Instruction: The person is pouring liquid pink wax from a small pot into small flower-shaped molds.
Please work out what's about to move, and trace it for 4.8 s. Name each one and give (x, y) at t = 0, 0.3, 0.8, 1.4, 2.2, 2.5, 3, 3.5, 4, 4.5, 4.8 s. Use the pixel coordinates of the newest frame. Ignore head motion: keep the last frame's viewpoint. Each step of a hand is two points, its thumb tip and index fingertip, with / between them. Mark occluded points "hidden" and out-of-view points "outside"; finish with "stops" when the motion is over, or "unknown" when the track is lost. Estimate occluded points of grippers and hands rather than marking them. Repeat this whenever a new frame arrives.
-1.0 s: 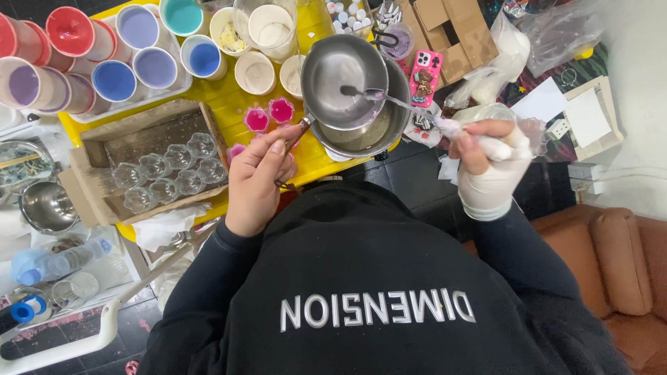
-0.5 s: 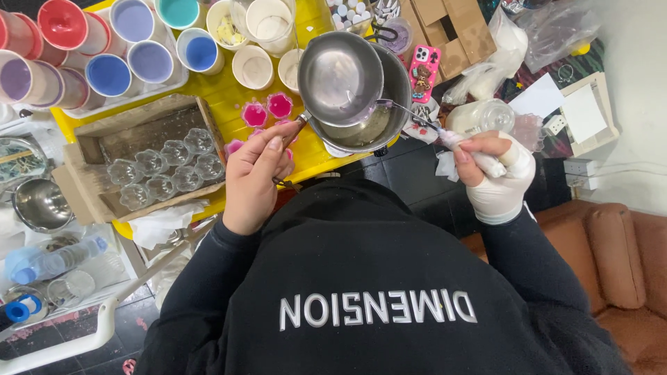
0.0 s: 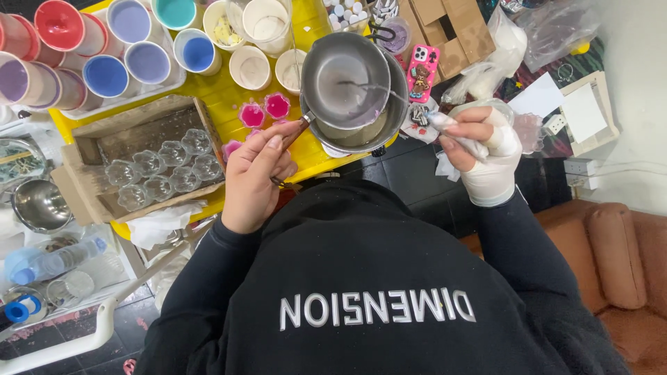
small steel pot with wooden handle: (345, 81) (345, 84) (353, 91) (340, 83) (347, 105) (347, 106) (342, 105) stops
metal spoon with white wrapped handle: (432, 118) (435, 125) (440, 130) (472, 133) (449, 111) (436, 118) (403, 132) (387, 124) (377, 128) (384, 148) (378, 138)
left hand: (277, 141)/(295, 126) (271, 139)/(292, 126) (275, 140)/(298, 127) (263, 137)/(284, 122) (276, 128)/(297, 121) (279, 124)/(300, 120) (281, 126)/(287, 113) (269, 107)/(279, 110) stops
right hand: (441, 139)/(451, 131) (447, 151)/(454, 144) (453, 151)/(453, 148) (484, 153)/(491, 154) (478, 123)/(484, 113) (453, 125)/(454, 113) (405, 151)/(417, 141) (394, 138)/(405, 121) (387, 142)/(393, 129) (398, 161)/(399, 155) (393, 152)/(394, 139)

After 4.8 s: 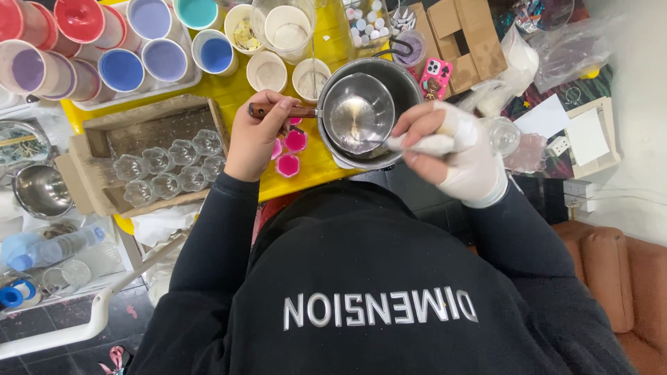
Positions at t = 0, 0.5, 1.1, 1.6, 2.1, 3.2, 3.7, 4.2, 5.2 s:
metal spoon with white wrapped handle: (395, 144) (394, 154) (416, 144) (416, 154) (422, 147) (389, 166) (395, 153) (399, 127) (377, 88)
left hand: (287, 103)/(293, 107) (285, 101)/(290, 106) (281, 100)/(287, 103) (275, 98)/(281, 102) (273, 98)/(279, 101) (277, 98)/(283, 103) (276, 99)/(284, 105) (277, 100)/(283, 106) (283, 102)/(277, 88)
right hand: (409, 158)/(411, 146) (405, 172)/(409, 168) (433, 158)/(442, 151) (431, 169)/(445, 161) (440, 169)/(449, 163) (402, 186)/(405, 180) (406, 170)/(413, 163) (411, 128)/(420, 123) (389, 80)/(406, 69)

